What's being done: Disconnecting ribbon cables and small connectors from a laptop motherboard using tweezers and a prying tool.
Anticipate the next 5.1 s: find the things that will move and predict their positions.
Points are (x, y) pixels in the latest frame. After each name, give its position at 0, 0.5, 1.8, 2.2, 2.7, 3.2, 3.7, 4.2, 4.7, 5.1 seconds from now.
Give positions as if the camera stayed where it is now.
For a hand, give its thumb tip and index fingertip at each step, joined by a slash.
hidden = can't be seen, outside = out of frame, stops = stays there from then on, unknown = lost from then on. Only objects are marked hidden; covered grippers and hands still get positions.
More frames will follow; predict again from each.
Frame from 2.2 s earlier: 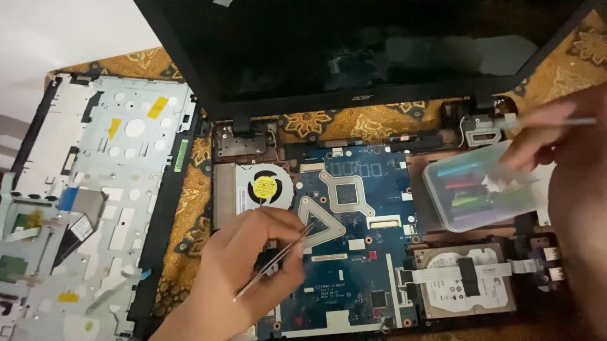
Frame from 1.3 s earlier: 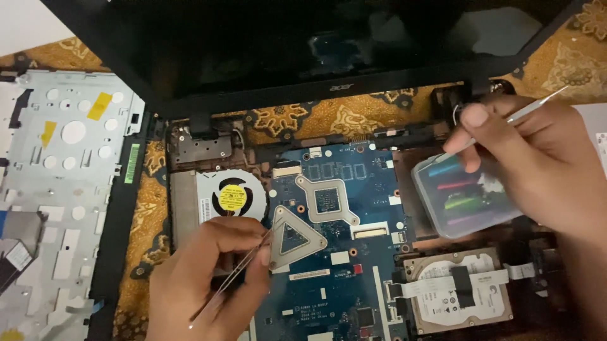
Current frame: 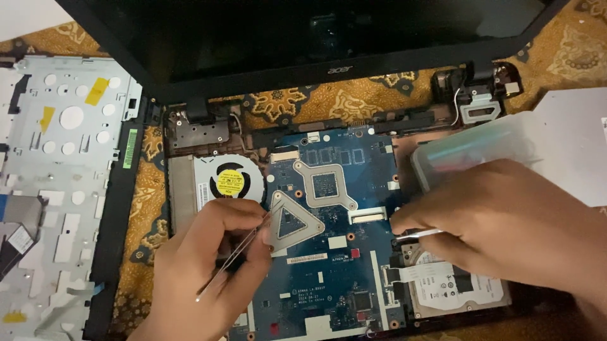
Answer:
metal tweezers: (234, 256) (236, 254) (237, 252) (237, 252) (237, 252) (238, 250) (238, 250) (239, 258) (283, 288) (299, 281)
thin metal prying tool: (432, 232) (430, 228) (437, 231) (437, 230) (444, 228) (442, 233) (440, 228) (447, 220) (489, 212) (536, 202)
left hand: (266, 240)/(257, 224) (268, 239)/(259, 222) (268, 241)/(258, 220) (268, 239)/(257, 220) (268, 240)/(259, 221) (267, 237)/(256, 220) (265, 237)/(259, 221) (270, 243)/(263, 228) (309, 281)/(319, 264) (319, 281)/(328, 260)
right hand: (433, 239)/(403, 233) (443, 234)/(406, 223) (440, 239)/(400, 229) (439, 239)/(402, 227) (443, 234)/(413, 226) (448, 238)/(406, 230) (443, 234)/(405, 226) (436, 217)/(403, 213) (544, 183)/(464, 175) (523, 166)/(455, 206)

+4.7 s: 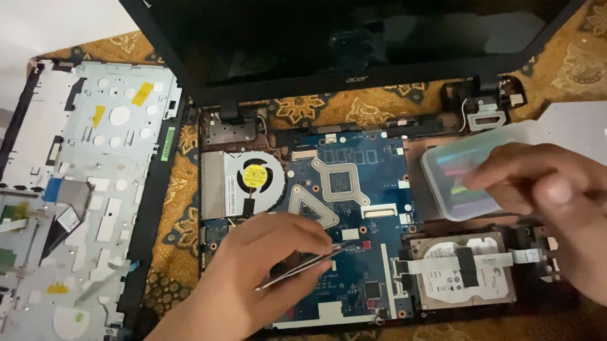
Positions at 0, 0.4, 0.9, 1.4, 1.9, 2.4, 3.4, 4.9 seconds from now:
metal tweezers: (303, 266) (317, 263) (317, 262) (315, 263) (310, 259) (315, 262) (317, 262) (320, 262)
thin metal prying tool: (493, 210) (534, 199) (453, 216) (441, 226) (443, 230) (437, 234) (433, 236) (430, 247)
right hand: (536, 176)/(469, 174) (521, 165)/(462, 205) (423, 222)/(410, 233) (427, 236)/(401, 225) (422, 246)/(411, 244) (425, 248)/(403, 230) (420, 244)/(402, 226) (423, 255)/(396, 237)

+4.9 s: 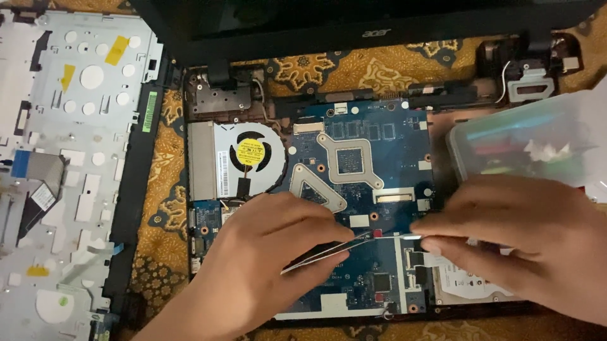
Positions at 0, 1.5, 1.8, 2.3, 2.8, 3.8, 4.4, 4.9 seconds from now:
metal tweezers: (325, 254) (335, 251) (338, 250) (339, 249) (338, 249) (336, 255) (325, 246) (321, 258)
thin metal prying tool: (451, 237) (461, 214) stops
left hand: (342, 256)/(353, 231) (338, 263)/(350, 238) (340, 265)/(351, 239) (347, 261)/(353, 249) (339, 267)/(355, 247) (335, 262)/(350, 238) (335, 257)/(352, 228) (342, 258)/(356, 237)
right hand: (442, 246)/(411, 223) (451, 222)/(433, 203) stops

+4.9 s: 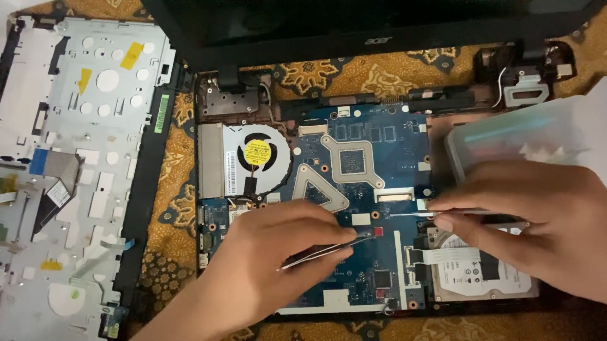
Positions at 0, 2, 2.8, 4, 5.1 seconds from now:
metal tweezers: (324, 252) (252, 240) (278, 322) (274, 309) (265, 288)
thin metal prying tool: (457, 212) (509, 168) (489, 163) (507, 125) (493, 133)
left hand: (345, 252)/(358, 232) (293, 240)/(297, 205) (317, 310)/(324, 302) (314, 309)/(333, 286) (301, 290)/(318, 270)
right hand: (446, 219)/(431, 203) (501, 181)/(483, 172) (483, 172)/(490, 148) (507, 133)/(505, 118) (493, 140)/(496, 118)

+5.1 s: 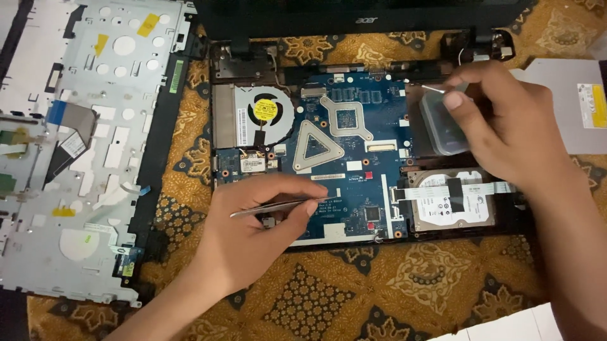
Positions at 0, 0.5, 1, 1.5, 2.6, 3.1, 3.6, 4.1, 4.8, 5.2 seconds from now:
metal tweezers: (279, 207) (295, 223) (301, 237) (304, 244) stops
thin metal prying tool: (453, 94) (449, 106) (446, 108) (417, 214) (406, 236) (398, 244) (386, 241) (386, 240) (382, 237) (382, 236)
left hand: (309, 206)/(322, 192) (320, 225)/(337, 210) (328, 235)/(340, 229) (331, 235)/(343, 229) (328, 236)/(342, 232) (330, 239)/(342, 238) stops
right hand: (454, 98)/(456, 83) (454, 100)/(458, 87) (449, 99)/(455, 93) (411, 222)/(438, 231) (402, 251)/(419, 239) (399, 261)/(416, 248) (406, 261)/(391, 240) (403, 260)/(389, 238) (406, 260)/(382, 233) (405, 257)/(383, 236)

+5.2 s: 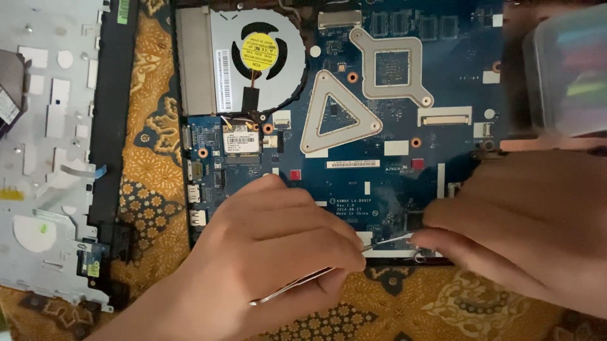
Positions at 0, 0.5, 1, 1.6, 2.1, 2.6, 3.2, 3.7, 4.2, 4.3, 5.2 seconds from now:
thin metal prying tool: (420, 233) (420, 234) (420, 231) (420, 231) (420, 231) (421, 231) (419, 231) (428, 223) (428, 223) (428, 223) (422, 225)
left hand: (349, 273)/(368, 264) (354, 271)/(371, 267) (357, 268)/(371, 267) (356, 268)/(369, 270) (357, 266)/(368, 272) (358, 268)/(369, 270) (357, 264)/(367, 273) (351, 263)/(366, 266) (351, 260)/(367, 264) (352, 263)/(367, 264) (355, 267)/(365, 268)
right hand: (450, 267)/(421, 233) (447, 264)/(418, 229) (435, 254)/(426, 229) (431, 254)/(429, 224) (432, 252)/(429, 225) (429, 251)/(428, 227) (427, 247)/(433, 229) (429, 235)/(441, 230) (433, 242)/(429, 217) (432, 243)/(429, 217) (431, 247)/(426, 216)

